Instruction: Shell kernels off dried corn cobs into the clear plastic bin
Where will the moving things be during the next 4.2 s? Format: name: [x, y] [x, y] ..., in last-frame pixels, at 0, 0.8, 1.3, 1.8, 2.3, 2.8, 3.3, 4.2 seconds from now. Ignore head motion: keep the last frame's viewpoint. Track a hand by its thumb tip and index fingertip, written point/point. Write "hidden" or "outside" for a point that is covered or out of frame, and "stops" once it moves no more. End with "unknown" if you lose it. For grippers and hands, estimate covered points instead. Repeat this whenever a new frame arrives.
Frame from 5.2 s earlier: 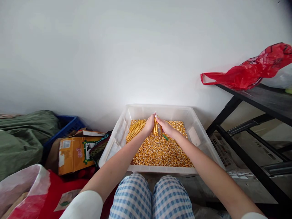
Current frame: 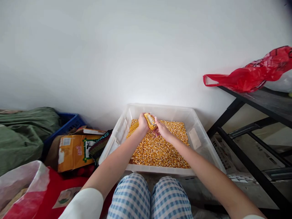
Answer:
right hand: [154, 120]/[150, 124] [151, 124]/[149, 125] [150, 127]/[149, 126] [150, 127]/[149, 125] [150, 127]/[152, 124] [147, 131]/[152, 122] [148, 128]/[151, 120] [150, 125]/[149, 122]

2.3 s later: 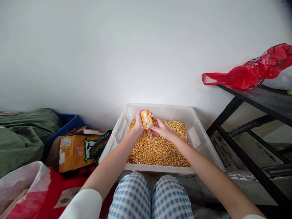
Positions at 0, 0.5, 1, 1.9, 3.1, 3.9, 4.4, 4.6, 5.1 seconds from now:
partly shelled yellow corn cob: [146, 119] [149, 120] [152, 120] [152, 121] [154, 123] [155, 124] [153, 123] [159, 122] [157, 124]
left hand: [146, 110]/[148, 111] [147, 110]/[150, 112] [148, 108]/[152, 111] [150, 111]/[153, 113] [151, 111]/[154, 113] [151, 111]/[156, 115] [148, 109]/[154, 112] [156, 109]/[161, 114] [151, 109]/[157, 114]
right hand: [149, 126]/[151, 123] [146, 130]/[151, 122] [148, 128]/[150, 120] [149, 124]/[148, 121] [154, 118]/[149, 119] [157, 117]/[151, 118] [154, 117]/[153, 119] [162, 114]/[158, 117] [158, 114]/[155, 117]

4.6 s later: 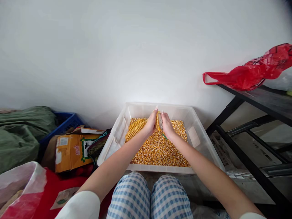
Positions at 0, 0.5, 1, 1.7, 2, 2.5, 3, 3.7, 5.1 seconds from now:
left hand: [156, 109]/[161, 113] [151, 108]/[157, 113] [160, 112]/[166, 120] [159, 114]/[165, 123] [158, 114]/[164, 124] [158, 113]/[163, 125] [159, 116]/[163, 124] [159, 114]/[162, 123] [157, 110]/[160, 117]
right hand: [163, 113]/[158, 117] [158, 113]/[155, 116] [163, 110]/[160, 113] [159, 115]/[158, 113] [160, 114]/[157, 111] [161, 115]/[160, 111] [157, 118]/[159, 112] [156, 120]/[159, 110] [153, 121]/[156, 109]

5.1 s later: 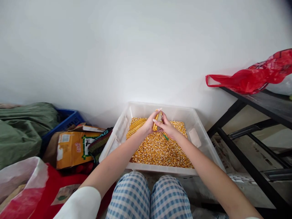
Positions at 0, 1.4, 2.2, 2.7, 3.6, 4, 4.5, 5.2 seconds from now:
right hand: [156, 121]/[159, 110] [157, 119]/[158, 109] [154, 121]/[152, 118] [157, 118]/[155, 120] [158, 119]/[155, 120] [158, 119]/[155, 119] [159, 117]/[156, 119] [162, 114]/[157, 117]

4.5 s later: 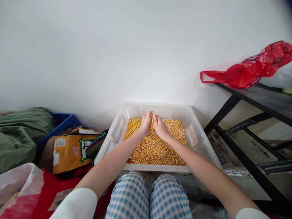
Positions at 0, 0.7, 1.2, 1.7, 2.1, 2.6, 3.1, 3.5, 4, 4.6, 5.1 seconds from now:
partly shelled yellow corn cob: [152, 122] [152, 120] [155, 123] [153, 120] [153, 122] [148, 117] [149, 119] [148, 119] [145, 117] [147, 118] [144, 118]
left hand: [152, 112]/[153, 115] [151, 109]/[154, 111] [156, 111]/[156, 114] [150, 107]/[155, 111] [153, 109]/[156, 115] [142, 106]/[148, 109] [144, 108]/[149, 111] [144, 107]/[149, 111] [139, 108]/[145, 111] [142, 110]/[147, 112] [137, 109]/[144, 112]

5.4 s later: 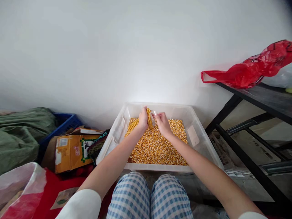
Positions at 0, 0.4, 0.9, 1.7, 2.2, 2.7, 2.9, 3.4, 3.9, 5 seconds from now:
partly shelled yellow corn cob: [150, 118] [154, 122] [154, 124] [154, 123] [155, 123] [155, 123] [155, 121] [161, 119] [163, 117] [160, 115]
right hand: [156, 114]/[156, 116] [157, 114]/[152, 116] [156, 113]/[154, 119] [156, 113]/[154, 120] [160, 112]/[157, 120] [161, 113]/[157, 115] [163, 111]/[159, 113] [166, 108]/[162, 112] [170, 110]/[168, 109] [164, 108]/[160, 112]

